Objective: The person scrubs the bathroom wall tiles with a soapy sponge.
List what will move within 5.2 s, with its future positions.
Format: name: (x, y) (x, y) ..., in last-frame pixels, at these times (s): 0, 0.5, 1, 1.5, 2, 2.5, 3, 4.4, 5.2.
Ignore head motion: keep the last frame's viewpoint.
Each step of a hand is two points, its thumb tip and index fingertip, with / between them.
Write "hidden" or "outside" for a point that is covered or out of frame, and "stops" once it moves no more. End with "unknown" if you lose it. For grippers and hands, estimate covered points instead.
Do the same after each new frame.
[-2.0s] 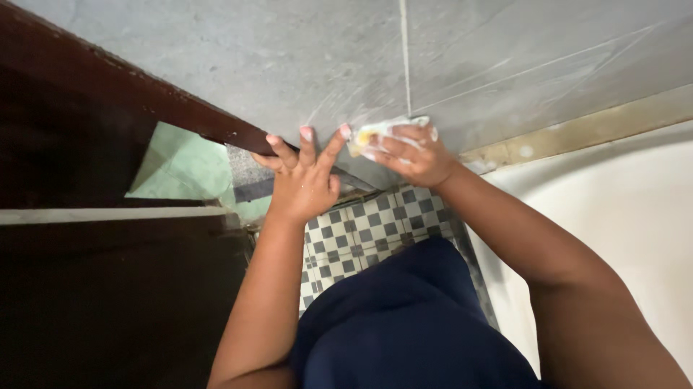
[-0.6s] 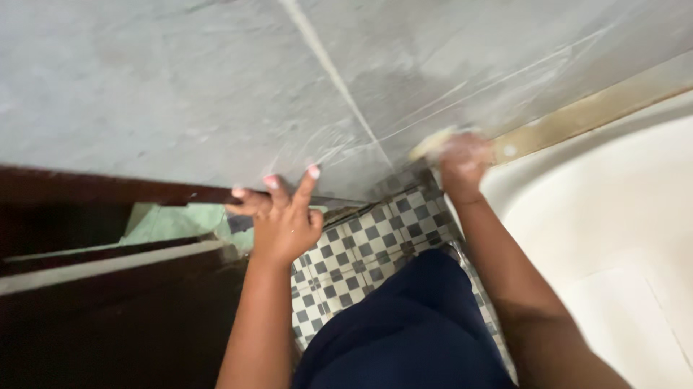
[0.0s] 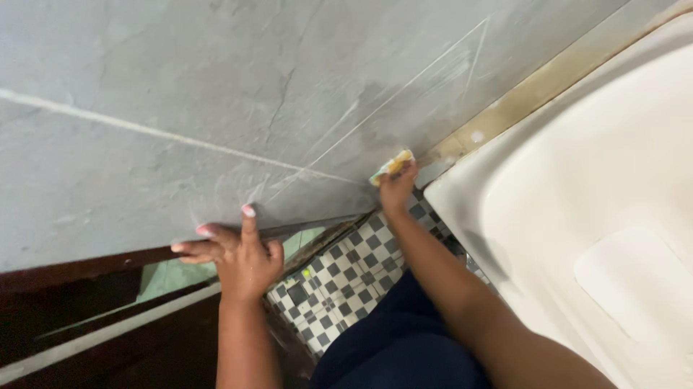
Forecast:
soapy yellow and green sponge: (393, 168) (389, 164) (403, 140) (411, 121) (425, 110) (435, 112) (422, 123) (422, 134) (445, 132)
left hand: (271, 235)/(248, 211) (325, 232)/(312, 194) (363, 233)/(369, 191) (372, 232)/(378, 190) (378, 242)/(381, 198) (379, 239)/(381, 195) (376, 239)/(375, 194) (374, 243)/(372, 197) (396, 244)/(395, 199)
right hand: (386, 170)/(407, 153) (379, 167)/(405, 152) (395, 146)/(420, 129) (404, 137)/(432, 118) (416, 125)/(444, 104) (422, 121)/(452, 105) (408, 140)/(440, 120) (411, 139)/(437, 123) (433, 142)/(450, 122)

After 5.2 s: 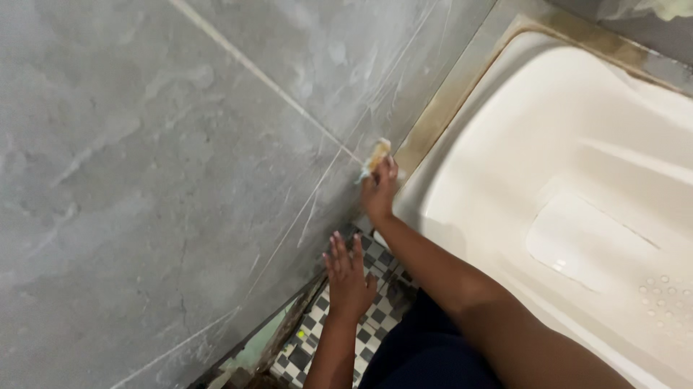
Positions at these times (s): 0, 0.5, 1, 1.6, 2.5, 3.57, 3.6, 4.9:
soapy yellow and green sponge: (376, 161) (372, 166) (365, 183) (358, 187) (331, 210) (333, 200) (323, 201) (354, 175)
left hand: (370, 273)/(353, 234) (378, 274)/(357, 239) (378, 275)/(356, 241) (376, 288)/(353, 252) (282, 296)/(257, 275) (280, 299)/(265, 277) (280, 299)/(265, 277) (288, 299)/(268, 278)
right hand: (370, 172)/(376, 152) (366, 176)/(377, 156) (361, 183)/(370, 168) (347, 189)/(361, 164) (323, 218)/(338, 197) (330, 216)/(343, 196) (326, 219)/(337, 198) (349, 181)/(357, 168)

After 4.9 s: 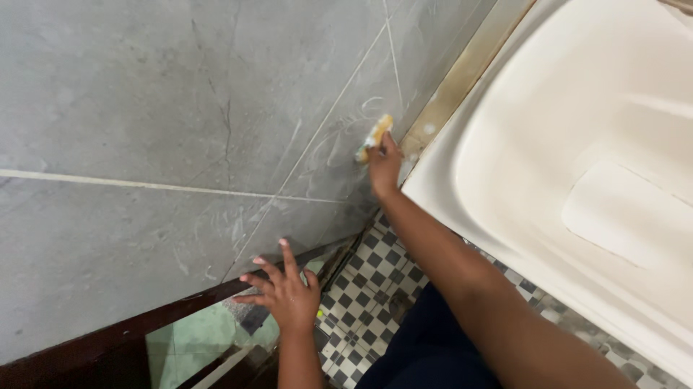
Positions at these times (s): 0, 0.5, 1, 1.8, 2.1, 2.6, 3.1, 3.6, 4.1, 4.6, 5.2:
soapy yellow and green sponge: (375, 138) (388, 105) (380, 94) (406, 44) (369, 122) (395, 100) (398, 100) (405, 106) (412, 108) (415, 111) (368, 177)
left hand: (304, 266)/(284, 240) (310, 269)/(291, 243) (324, 268)/(302, 240) (279, 214)/(246, 199) (283, 220)/(246, 215) (272, 230)/(241, 227) (269, 235)/(241, 230) (272, 236)/(239, 231) (271, 242)/(240, 241) (279, 236)/(244, 241) (278, 227)/(251, 225)
right hand: (370, 144)/(378, 131) (384, 120)/(386, 103) (380, 114)/(377, 111) (401, 60)/(419, 32) (379, 130)/(379, 110) (400, 110)/(402, 90) (400, 110)/(406, 94) (394, 121)/(401, 104) (406, 121)/(412, 107) (410, 120)/(420, 106) (368, 176)/(377, 159)

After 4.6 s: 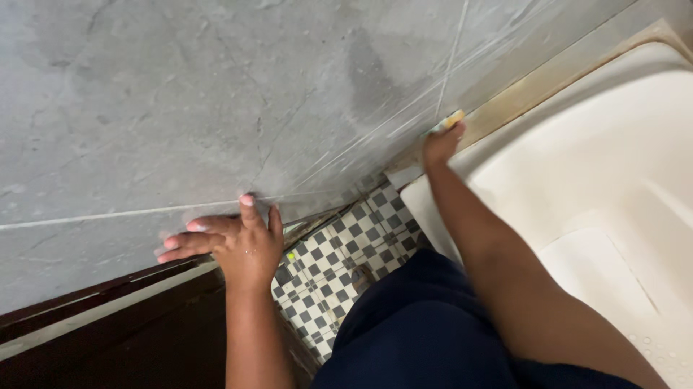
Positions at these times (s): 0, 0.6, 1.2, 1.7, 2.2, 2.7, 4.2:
soapy yellow and green sponge: (446, 123) (375, 171) (368, 161) (391, 126) (447, 92) (460, 91) (368, 160)
left hand: (277, 207)/(245, 206) (279, 198)/(257, 192) (282, 181)/(287, 165) (271, 193)/(290, 164) (273, 192)/(288, 166) (277, 193)/(288, 167) (275, 182)/(287, 160)
right hand: (438, 130)/(453, 120) (376, 170)/(391, 156) (367, 168)/(387, 151) (389, 142)/(413, 113) (445, 99)/(479, 73) (436, 105)/(459, 78) (370, 169)/(380, 148)

